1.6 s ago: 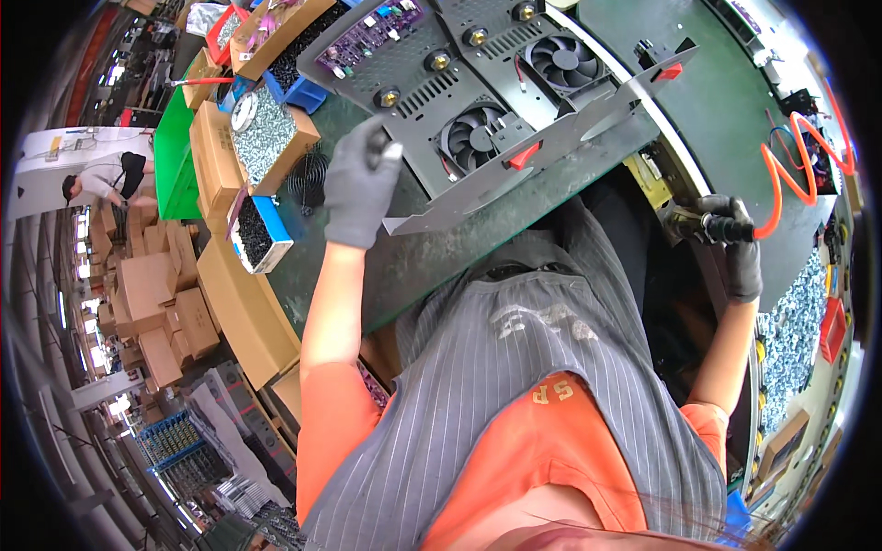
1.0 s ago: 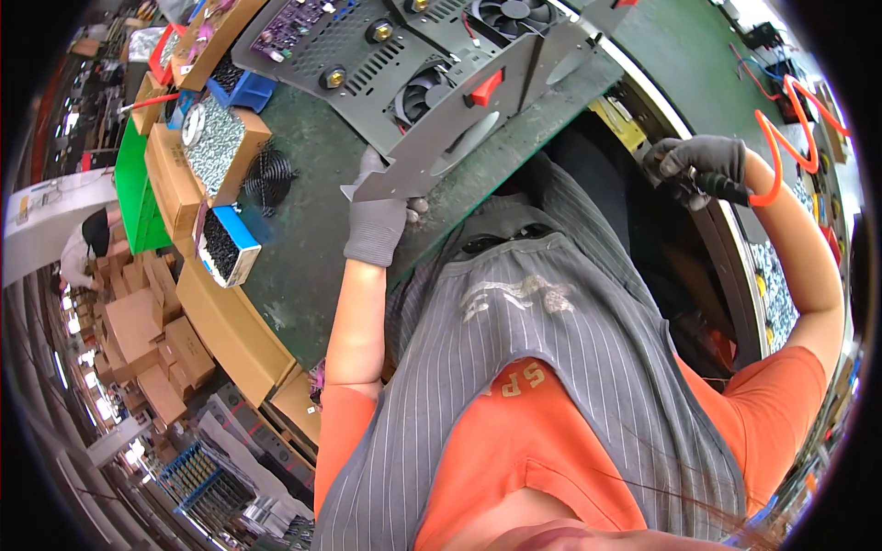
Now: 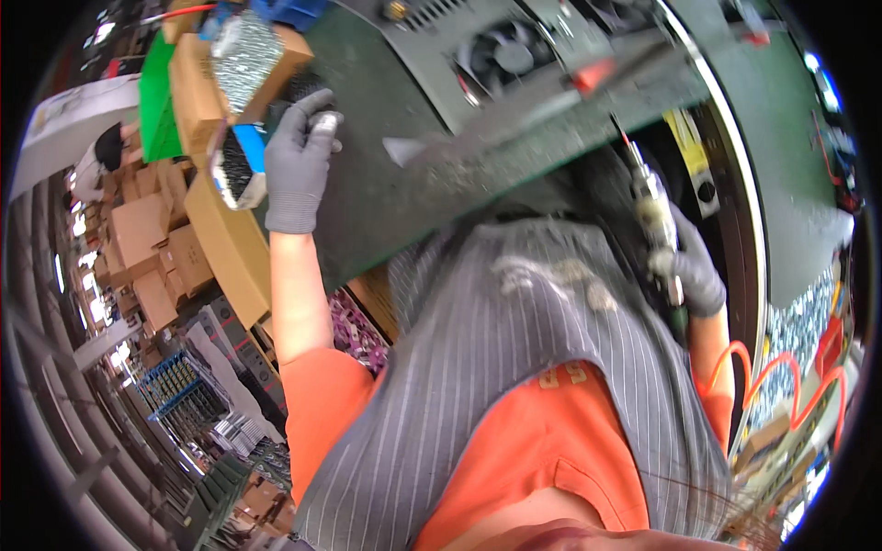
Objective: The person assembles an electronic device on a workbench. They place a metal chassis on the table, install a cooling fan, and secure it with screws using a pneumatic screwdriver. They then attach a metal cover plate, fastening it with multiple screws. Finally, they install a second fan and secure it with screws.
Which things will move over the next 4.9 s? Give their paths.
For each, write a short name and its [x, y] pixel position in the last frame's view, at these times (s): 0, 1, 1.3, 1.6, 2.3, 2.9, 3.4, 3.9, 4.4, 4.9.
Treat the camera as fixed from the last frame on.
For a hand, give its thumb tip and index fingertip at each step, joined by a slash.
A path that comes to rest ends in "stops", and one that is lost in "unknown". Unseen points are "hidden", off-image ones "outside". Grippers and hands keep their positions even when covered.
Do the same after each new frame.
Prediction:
pneumatic screwdriver: [659, 227] [649, 224] [646, 222] [645, 220] [644, 224] [648, 221] [602, 249] [469, 232] [472, 239] [501, 242]
round wire fan grille: [298, 102] [298, 102] [298, 102] [298, 102] [298, 102] [298, 102] [298, 102] [298, 102] [298, 102] [311, 89]
handful of black screws: hidden hidden hidden hidden outside [295, 127] [318, 148] stops
small black screw: hidden hidden hidden hidden hidden hidden hidden [350, 150] [360, 166] [389, 164]
left hand: [330, 117]/[330, 97] outside outside outside outside [288, 126]/[292, 110] [305, 132]/[305, 118] [322, 156]/[336, 139] [331, 165]/[362, 144] [310, 106]/[295, 80]
right hand: [656, 263]/[642, 209] [637, 264]/[635, 214] [635, 264]/[629, 213] [633, 263]/[630, 209] [633, 262]/[628, 208] [638, 252]/[637, 202] [598, 308]/[590, 234] [476, 295]/[461, 216] [479, 305]/[467, 224] [504, 301]/[494, 227]

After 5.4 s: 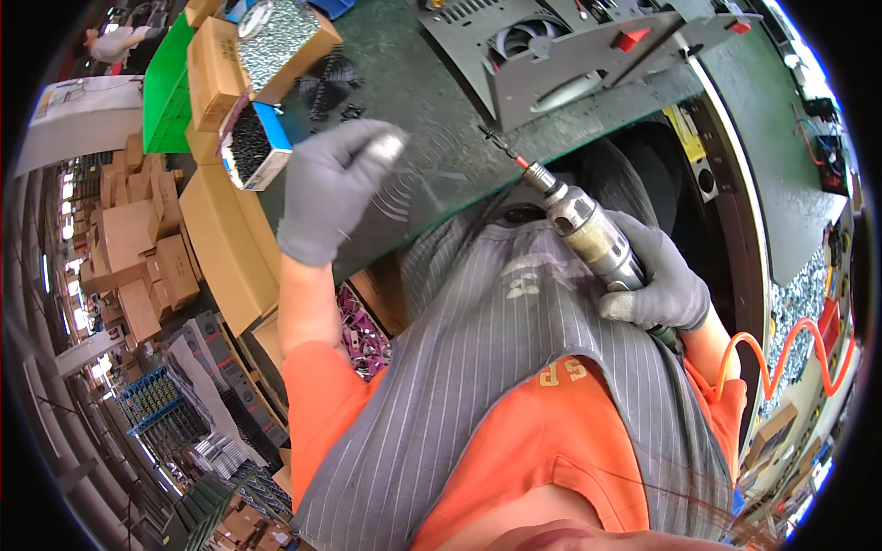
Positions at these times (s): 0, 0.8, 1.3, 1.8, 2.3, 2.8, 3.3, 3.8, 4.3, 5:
pneumatic screwdriver: [595, 240] [663, 215] [676, 202] [676, 199] [683, 206] [699, 232] [688, 210] [680, 206] [636, 216] [629, 207]
black cooling fan: [525, 40] [525, 40] [525, 40] [537, 49] [556, 75] [566, 60] [563, 61] [563, 56] [528, 72] [528, 72]
round wire fan grille: [416, 172] [578, 94] [584, 86] hidden hidden hidden hidden hidden [570, 93] [570, 93]
small black screw: [484, 131] [596, 79] [612, 79] hidden hidden hidden hidden hidden hidden hidden
left hand: [393, 137]/[390, 129] [537, 134]/[559, 94] [559, 133]/[580, 92] [496, 42]/[488, 37] [544, 95]/[558, 65] [555, 71]/[580, 49] [564, 72]/[586, 46] [558, 74]/[580, 51] outside [373, 142]/[363, 121]
right hand: [601, 311]/[584, 221] [670, 281]/[648, 203] [684, 259]/[657, 201] [686, 255]/[656, 193] [693, 263]/[663, 212] [698, 278]/[675, 224] [692, 265]/[671, 204] [680, 265]/[656, 193] [632, 248]/[622, 207] [628, 242]/[616, 199]

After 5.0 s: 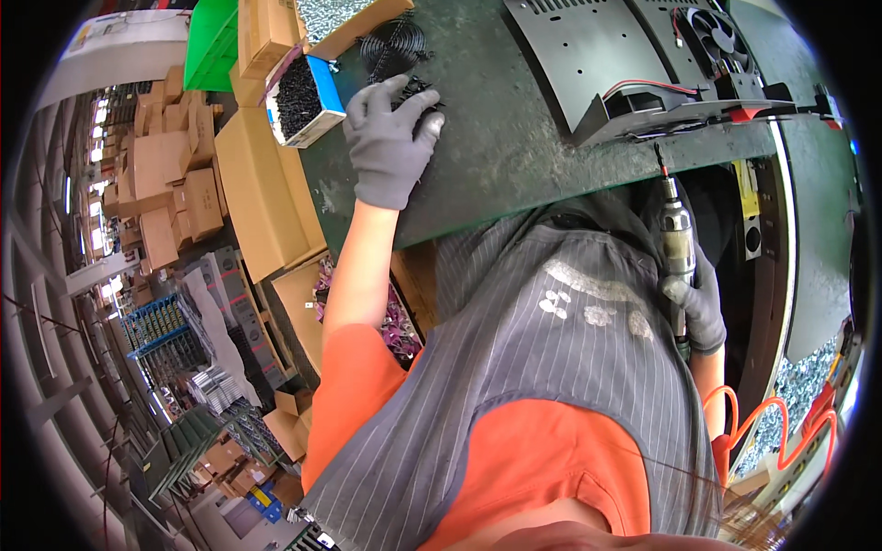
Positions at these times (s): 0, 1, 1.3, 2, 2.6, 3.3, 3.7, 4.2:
pneumatic screwdriver: [678, 251] [636, 286] [641, 298] [670, 294] [673, 280] [667, 286] [662, 276] [669, 285]
dark metal chassis with red switch: [606, 62] [606, 62] [606, 62] [573, 60] [565, 104] [564, 100] [556, 64] [565, 74]
small black screw: hidden [549, 150] [545, 162] [643, 165] [649, 159] [632, 133] [619, 114] [632, 122]
left hand: [436, 118]/[429, 94] [543, 147]/[556, 124] [548, 156]/[567, 131] [587, 138]/[580, 113] [597, 126]/[539, 85] [599, 127]/[588, 87] [591, 124]/[562, 103] [594, 127]/[573, 107]
right hand: [669, 288]/[667, 237] [622, 349]/[623, 268] [634, 362]/[620, 285] [656, 348]/[656, 272] [664, 324]/[657, 261] [659, 337]/[649, 267] [648, 336]/[642, 251] [652, 323]/[638, 273]

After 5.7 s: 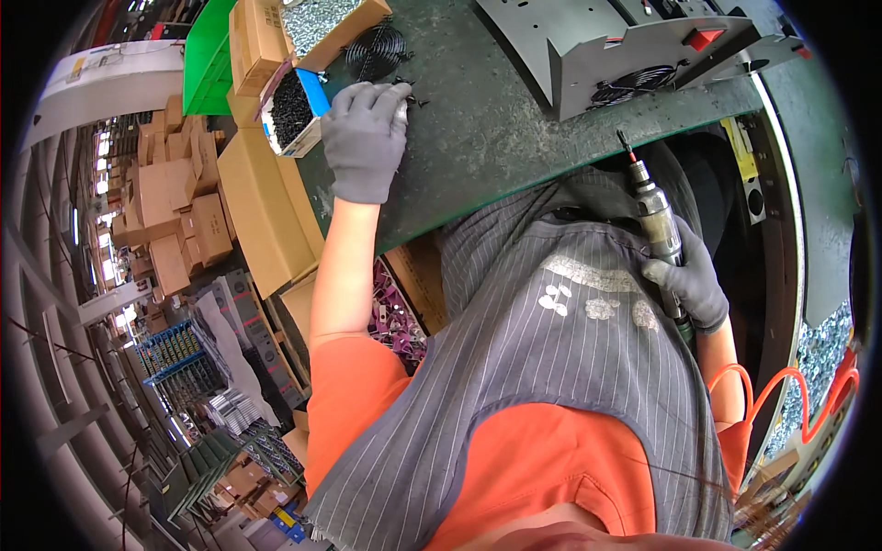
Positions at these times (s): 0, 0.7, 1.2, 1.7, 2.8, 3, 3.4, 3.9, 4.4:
pneumatic screwdriver: [660, 234] [627, 253] [627, 253] [652, 247] [641, 239] [641, 237] [651, 245] [667, 256] [681, 242]
small black screw: hidden [529, 141] [540, 143] [597, 122] [590, 139] [590, 138] [591, 134] [609, 129] [637, 119]
left hand: [405, 106]/[404, 94] [511, 131]/[531, 137] [530, 132]/[541, 136] [538, 127]/[520, 90] [418, 107]/[421, 93] [421, 107]/[419, 97] [496, 121]/[514, 115] [588, 123]/[599, 115] [583, 160]/[590, 158]
right hand: [646, 271]/[649, 220] [619, 322]/[610, 241] [614, 316]/[615, 242] [632, 295]/[636, 230] [628, 274]/[624, 222] [629, 272]/[625, 220] [646, 296]/[631, 231] [663, 318]/[647, 248] [672, 283]/[666, 227]

